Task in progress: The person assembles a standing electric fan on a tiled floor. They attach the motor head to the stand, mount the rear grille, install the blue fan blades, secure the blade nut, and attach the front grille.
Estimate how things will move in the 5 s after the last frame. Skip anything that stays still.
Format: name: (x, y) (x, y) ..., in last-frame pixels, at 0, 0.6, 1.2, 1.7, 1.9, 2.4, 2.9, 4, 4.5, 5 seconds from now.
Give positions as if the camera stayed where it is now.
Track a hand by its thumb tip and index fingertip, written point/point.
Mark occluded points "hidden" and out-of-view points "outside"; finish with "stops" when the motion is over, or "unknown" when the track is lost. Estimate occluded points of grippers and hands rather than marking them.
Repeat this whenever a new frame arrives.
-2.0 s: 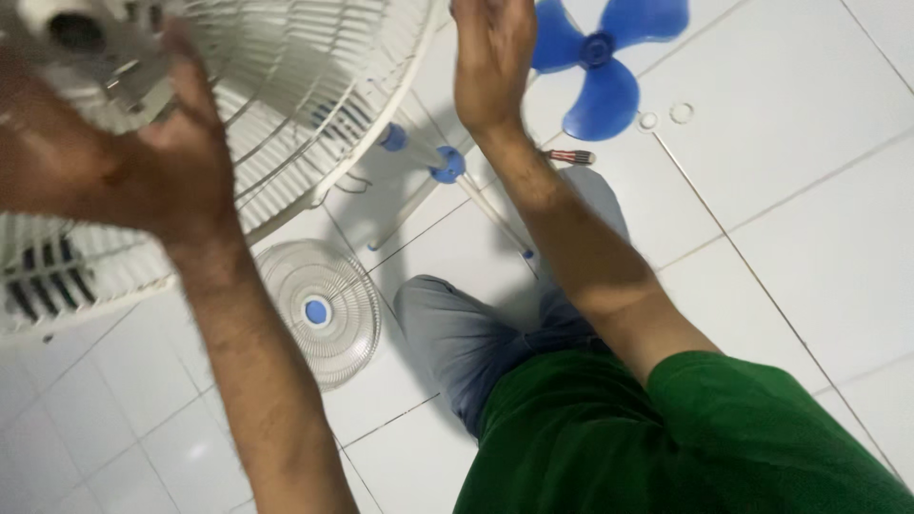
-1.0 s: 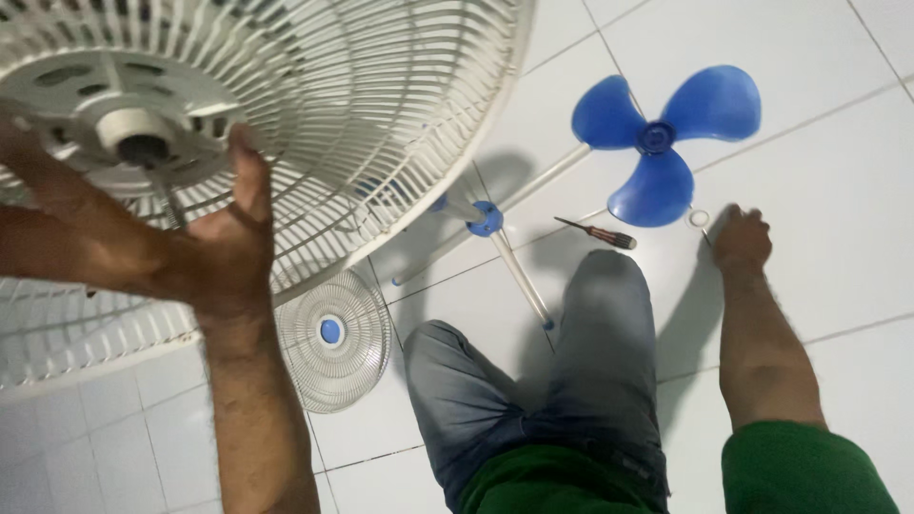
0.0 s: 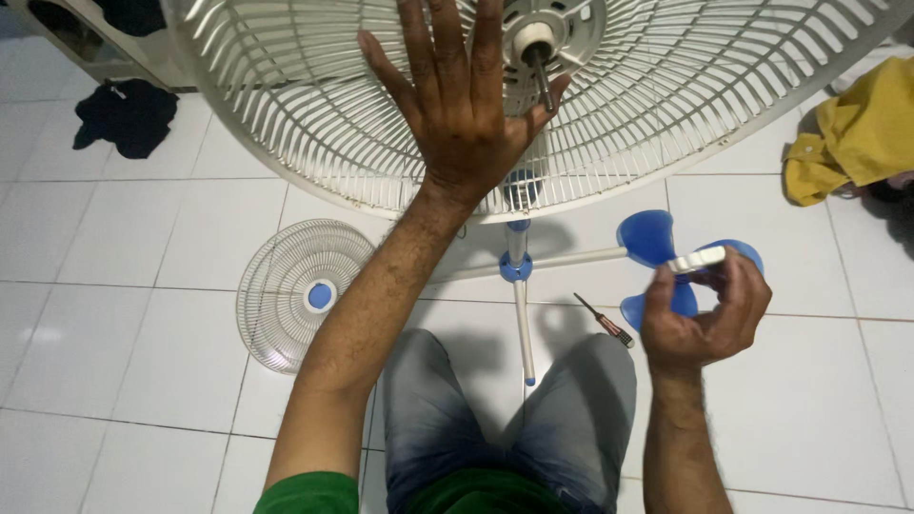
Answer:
white ribbed ring nut: (697, 260) (530, 77) (522, 55) (520, 49) (522, 48) (523, 53) (532, 53) (525, 49) stops
white rear fan grille: (531, 40) (525, 34) (512, 43) (515, 42) (515, 42) (516, 46) (522, 45) (528, 43) (536, 42) (530, 47)
left hand: (561, 82)/(484, 9) (509, 58)/outside (533, 57)/outside (540, 82)/(481, 3) (545, 92)/(480, 10) (508, 60)/outside (495, 68)/(471, 11) (508, 68)/(481, 16) (529, 76)/(497, 15) (511, 73)/(490, 18)
right hand: (669, 261)/(727, 251) (506, 98)/(553, 48) (507, 87)/(542, 37) (514, 85)/(528, 25) (508, 82)/(530, 31) (500, 85)/(524, 37) (510, 81)/(565, 54) (509, 85)/(557, 28) (526, 103)/(519, 44) (537, 85)/(519, 44)

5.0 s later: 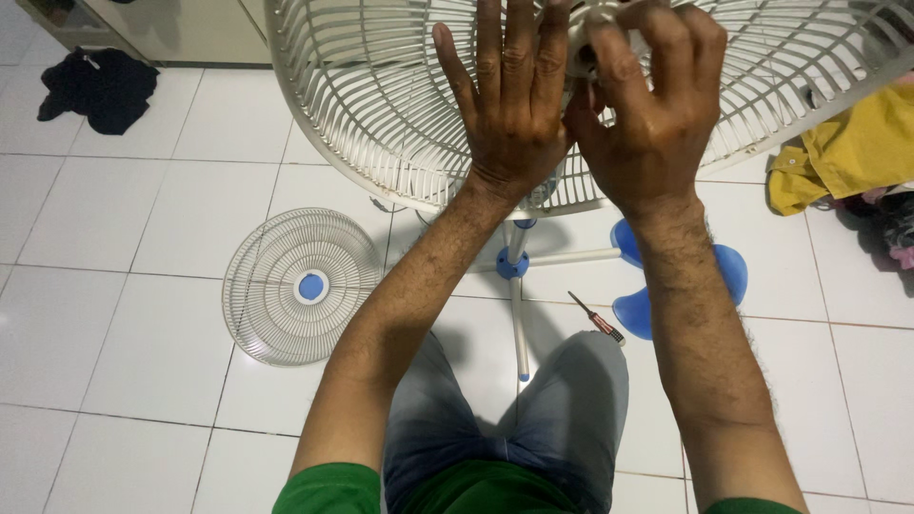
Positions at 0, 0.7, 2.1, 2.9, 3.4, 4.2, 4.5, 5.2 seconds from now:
white ribbed ring nut: (593, 37) (593, 36) (601, 35) (596, 37) (601, 39) (603, 38) (599, 39) (610, 45)
white rear fan grille: (586, 34) (586, 34) (592, 32) (590, 34) (595, 33) (598, 36) (595, 37) (603, 42)
left hand: (562, 59)/(553, 1) (551, 56)/(554, 1) (569, 57)/(560, 3) (576, 61)/(562, 7) (589, 69)/(559, 7) (574, 60)/(561, 10) (595, 72)/(563, 11) (613, 81)/(568, 14)
right hand: (595, 71)/(594, 25) (587, 69)/(599, 16) (574, 46)/(629, 6) (603, 46)/(610, 11) (579, 66)/(637, 40) (573, 73)/(632, 35) (592, 74)/(636, 24) (604, 85)/(655, 30)

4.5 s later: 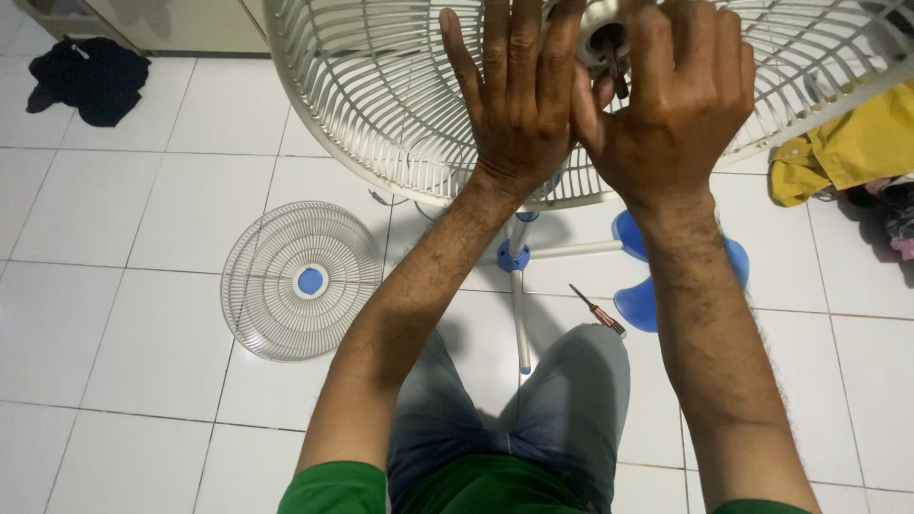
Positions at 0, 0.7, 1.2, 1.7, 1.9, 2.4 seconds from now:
left hand: (599, 62)/outside (617, 71)/(573, 1) (590, 59)/(568, 5) (594, 61)/(568, 10) (598, 65)/(565, 11) (590, 67)/(561, 11)
right hand: (597, 63)/(644, 11) (610, 74)/(663, 17) (605, 86)/(660, 35) (595, 74)/(660, 9) (591, 71)/(650, 40) (599, 77)/(649, 20)

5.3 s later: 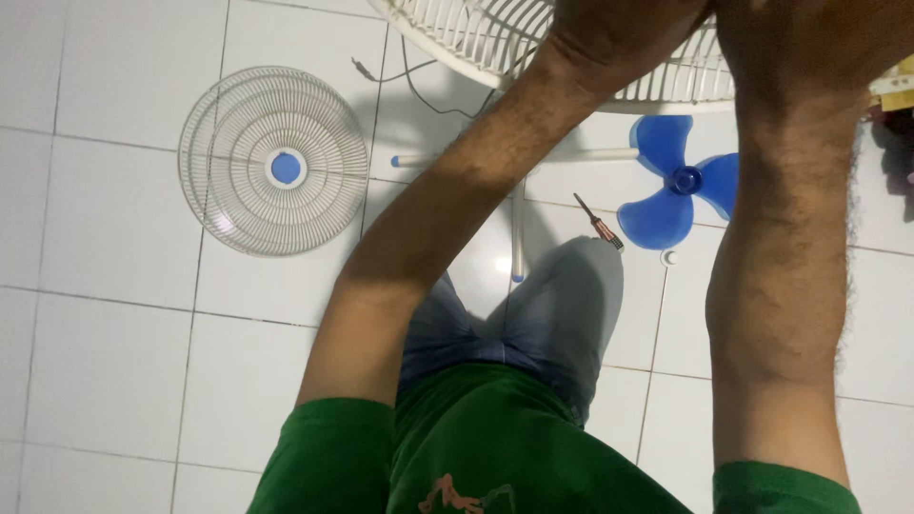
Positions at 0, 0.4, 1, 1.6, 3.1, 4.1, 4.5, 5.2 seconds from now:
blue three-blade fan propeller: (685, 180) (685, 180) (685, 180) (685, 180) (780, 212) (830, 148) (826, 87) outside

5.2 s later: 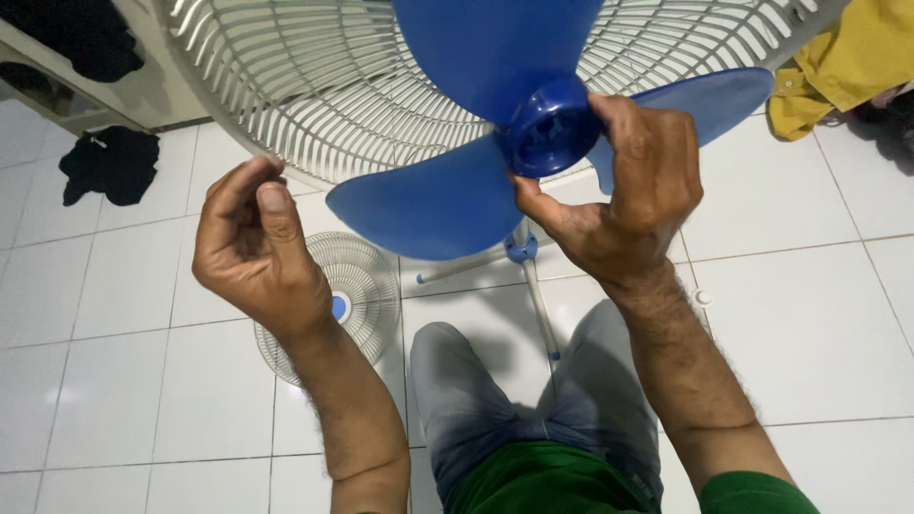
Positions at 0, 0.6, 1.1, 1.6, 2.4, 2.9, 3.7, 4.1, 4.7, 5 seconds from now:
blue three-blade fan propeller: (550, 126) (501, 141) (470, 169) (464, 218) (463, 178) (452, 164) (480, 119) (479, 122) (349, 127) (364, 152)
left hand: (272, 179)/(271, 169) (334, 178)/(320, 162) (461, 210)/(408, 160) (457, 214)/(443, 178) (459, 201)/(432, 169) (451, 175)/(424, 154) (465, 143)/(437, 129) (476, 148)/(452, 133) (413, 164)/(357, 144) (428, 159)/(387, 149)
right hand: (505, 169)/(591, 102) (496, 161)/(555, 112) (487, 184)/(523, 161) (503, 220)/(510, 221) (480, 193)/(525, 177) (464, 184)/(510, 131) (485, 159)/(517, 90) (479, 167)/(518, 98) (683, 272)/(696, 259) (702, 301)/(710, 298)

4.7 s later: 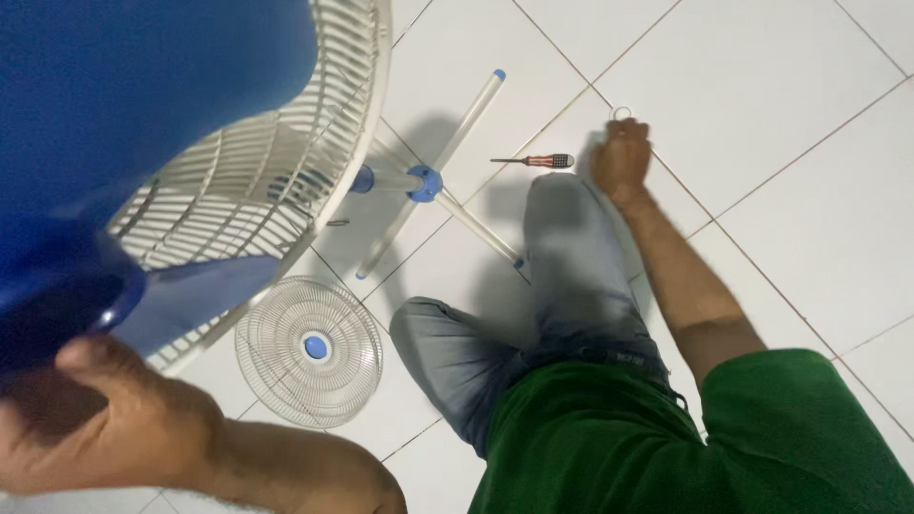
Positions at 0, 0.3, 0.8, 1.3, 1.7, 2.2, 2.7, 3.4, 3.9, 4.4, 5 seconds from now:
blue three-blade fan propeller: (64, 293) (118, 277) (169, 212) (131, 198) (113, 209) (110, 202) (124, 195) (121, 181) (110, 193) (130, 173) (132, 171)
white blade cap nut: (623, 114) (623, 117) (624, 122) (183, 255) (155, 234) (152, 233) (156, 230) (148, 238) (179, 204) (147, 228) (167, 213)
left hand: (92, 355)/(47, 342) (141, 305)/(104, 308) (205, 273)/(156, 255) (142, 273)/(160, 239) (128, 283)/(143, 245) (128, 281)/(140, 240) (137, 276)/(154, 232) (147, 270)/(170, 231) (139, 279)/(156, 232) (151, 266)/(185, 226) (155, 262)/(185, 225)
right hand: (599, 143)/(605, 122) (638, 152)/(645, 144) (611, 113)/(624, 99) (225, 272)/(177, 280) (197, 241)/(118, 263) (167, 255)/(120, 241) (150, 261)/(154, 234) (150, 275)/(132, 235) (135, 219)/(234, 222) (157, 254)/(99, 240) (181, 247)/(140, 221)

